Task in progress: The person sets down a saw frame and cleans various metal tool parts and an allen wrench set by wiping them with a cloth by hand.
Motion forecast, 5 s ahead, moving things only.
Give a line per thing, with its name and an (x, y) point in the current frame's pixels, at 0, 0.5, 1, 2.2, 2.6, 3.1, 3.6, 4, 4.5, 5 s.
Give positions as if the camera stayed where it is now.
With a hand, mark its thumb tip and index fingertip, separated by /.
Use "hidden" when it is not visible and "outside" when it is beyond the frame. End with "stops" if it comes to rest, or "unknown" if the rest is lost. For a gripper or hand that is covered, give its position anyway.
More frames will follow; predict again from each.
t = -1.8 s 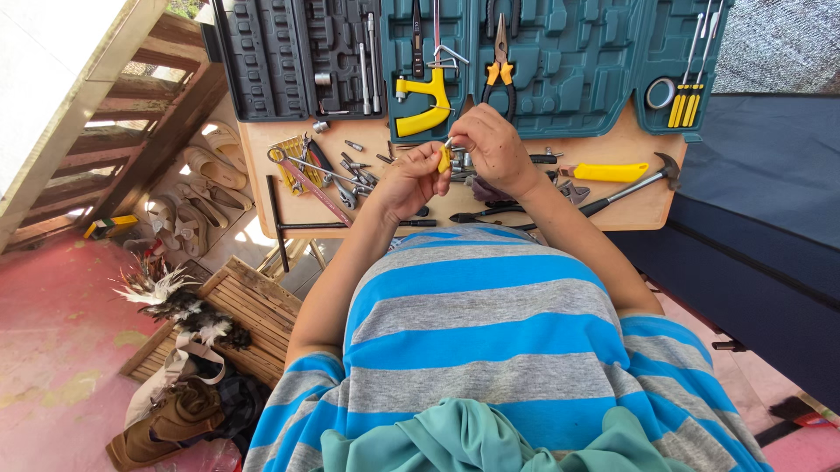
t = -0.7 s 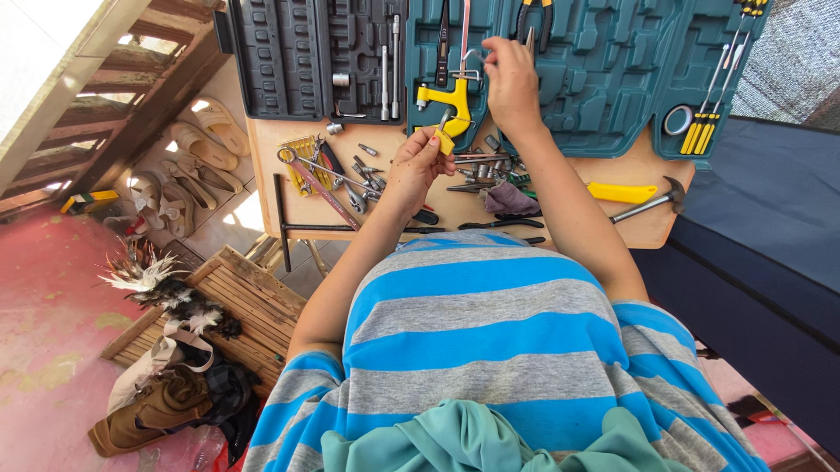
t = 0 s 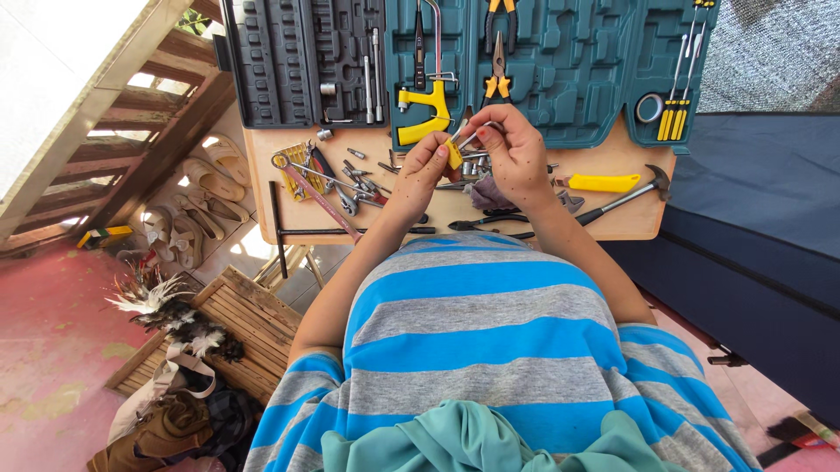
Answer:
allen wrench set in yellow holder: (453, 152) (458, 163) (458, 161) (441, 160) (440, 159) (437, 150) (435, 147) (442, 157) (446, 165) (453, 168)
large silver allen key: (474, 134) (470, 152) (476, 145) hidden hidden hidden hidden hidden hidden hidden
small silver allen key: hidden hidden hidden (448, 71) (454, 72) (457, 82) (459, 135) (459, 146) (457, 159) (467, 159)
left hand: (444, 145)/(456, 150) (449, 153)/(463, 159) (449, 153)/(460, 160) (433, 152)/(441, 159) (433, 150)/(441, 158) (429, 142)/(438, 152) (425, 136)/(437, 144) (437, 145)/(446, 153) (441, 151)/(446, 161) (448, 154)/(451, 164)
right hand: (480, 126)/(474, 121) (475, 143)/(469, 141) (477, 153)/(470, 125) (484, 97)/(479, 94) (465, 81)/(466, 75) (464, 88)/(471, 87) (478, 133)/(476, 127) (477, 142)/(475, 138) (481, 162)/(466, 154) (477, 158)/(480, 148)

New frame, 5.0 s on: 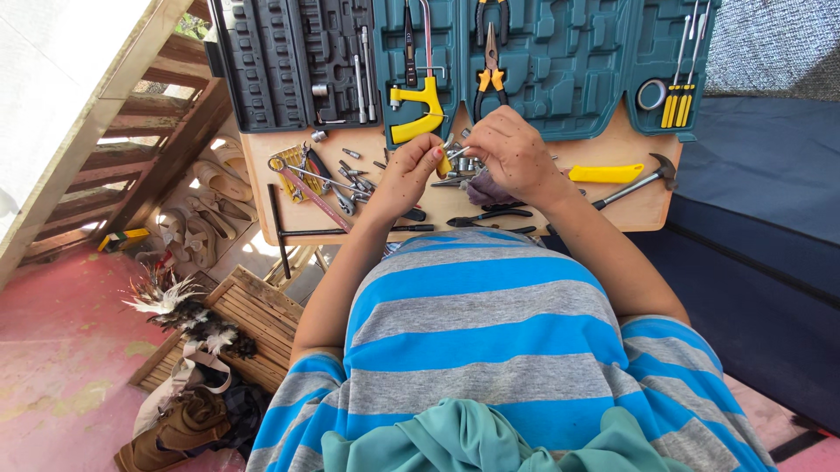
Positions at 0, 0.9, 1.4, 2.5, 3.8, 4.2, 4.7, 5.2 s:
allen wrench set in yellow holder: (446, 163) (443, 171) (441, 167) (455, 161) (444, 142) (451, 157) (452, 168) (471, 172)
thin silver allen key: (430, 68) (430, 68) (430, 68) (430, 68) (459, 139) (457, 151) hidden hidden
left hand: (441, 149)/(445, 159) (442, 153)/(448, 167) (442, 152)/(444, 165) (451, 147)/(457, 155) (435, 132)/(445, 135) (446, 142)/(453, 144) (451, 154)/(458, 163) (471, 155)/(474, 165)
right hand: (469, 152)/(470, 141) (462, 163)/(464, 156) (457, 160)/(460, 155) (466, 77)/(439, 85) (475, 137)/(471, 132) (475, 165)/(467, 155) (470, 185)/(461, 179) (491, 92)/(465, 79)

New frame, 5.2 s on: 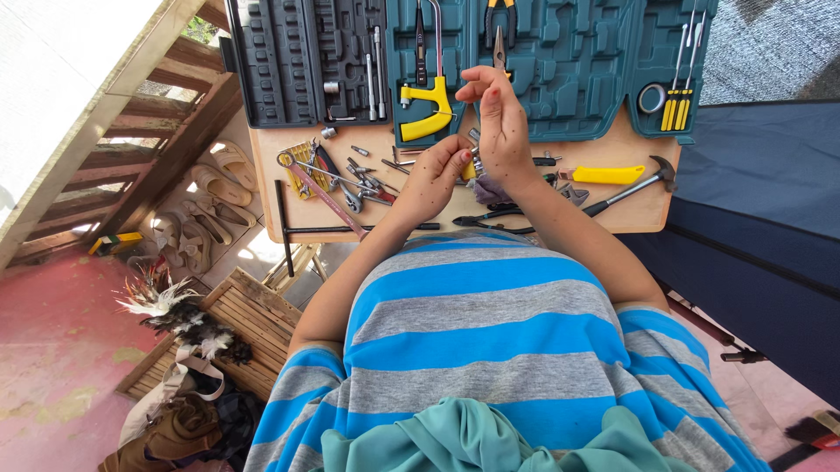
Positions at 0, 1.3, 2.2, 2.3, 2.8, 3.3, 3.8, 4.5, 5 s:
allen wrench set in yellow holder: (470, 168) (425, 141) (448, 156) (449, 156) (475, 166) (460, 144) stops
left hand: (470, 152)/(473, 163) (414, 130)/(428, 133) (444, 139)/(447, 144) (445, 138)/(448, 143) (473, 150)/(474, 155) (463, 149)/(465, 141) (459, 147)/(460, 139) (458, 141)/(454, 131) (464, 147)/(462, 139)
right hand: (490, 88)/(465, 77) (476, 119)/(472, 110) (479, 168)/(468, 155) (477, 165)/(467, 148) (494, 92)/(464, 82) (480, 138)/(477, 126) (478, 145)/(485, 136) stops

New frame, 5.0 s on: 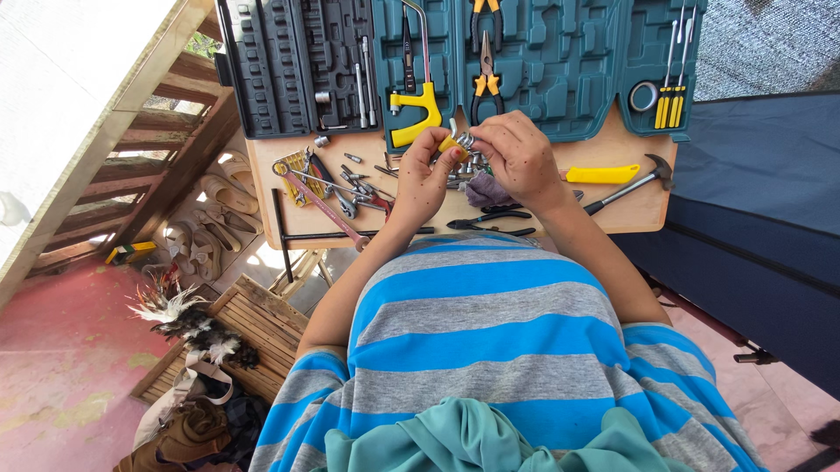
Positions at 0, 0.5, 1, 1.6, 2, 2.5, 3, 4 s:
allen wrench set in yellow holder: (454, 146) (450, 147) (453, 145) (449, 144) (449, 149) (456, 158) (459, 162) (447, 152)
left hand: (459, 149)/(457, 141) (456, 152)/(454, 144) (460, 153)/(458, 146) (455, 153)/(449, 142) (454, 155)/(450, 148) (461, 165)/(461, 162) (460, 166)/(461, 163) (452, 152)/(451, 147)
right hand: (475, 144)/(475, 131) (466, 157)/(476, 157) (473, 145)/(474, 133) (466, 151)/(474, 153) (465, 153)/(464, 143) (471, 168)/(471, 163) (481, 150)/(473, 152) (465, 162)/(468, 151)

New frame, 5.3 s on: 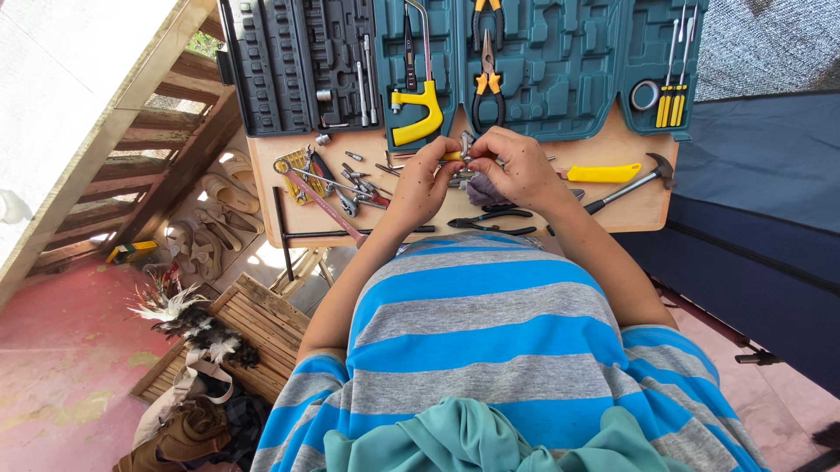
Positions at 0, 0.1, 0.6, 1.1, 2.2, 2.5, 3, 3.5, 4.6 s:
left hand: (459, 161)/(457, 149) (459, 159)/(456, 149) (465, 167)/(462, 163) (467, 170)/(462, 163) (454, 167)/(456, 157) (447, 166)/(452, 155) (444, 152)/(444, 150) (446, 150)/(457, 149) (448, 144)/(449, 143)
right hand: (472, 164)/(474, 155) (469, 162)/(475, 155) (475, 151)/(464, 134) (473, 152)/(476, 151) (463, 165)/(463, 156) (460, 160)/(458, 153) (458, 158)/(451, 144) (461, 156)/(456, 146) (458, 147)/(459, 139)

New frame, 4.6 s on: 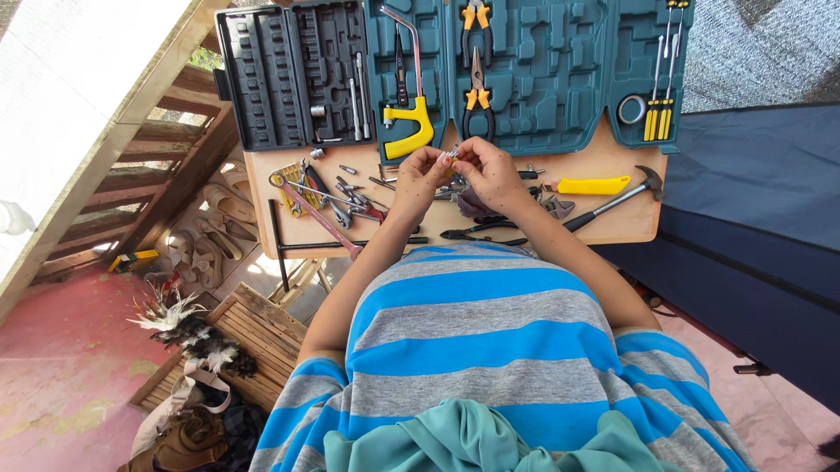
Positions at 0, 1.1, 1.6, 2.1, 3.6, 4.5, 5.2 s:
allen wrench set in yellow holder: (449, 157) outside outside outside outside hidden hidden
purple cleaning cloth: (476, 203) (476, 203) (476, 203) (476, 203) (476, 203) (483, 203) (563, 195)
left hand: (445, 159)/(447, 158) (428, 24)/(427, 22) (420, 17)/(420, 15) outside (443, 73)/(449, 46) (470, 185)/(476, 177) (461, 154)/(463, 130)
right hand: (455, 163)/(456, 155) outside outside outside (487, 90)/(484, 82) (495, 205)/(504, 191) (579, 196)/(586, 179)

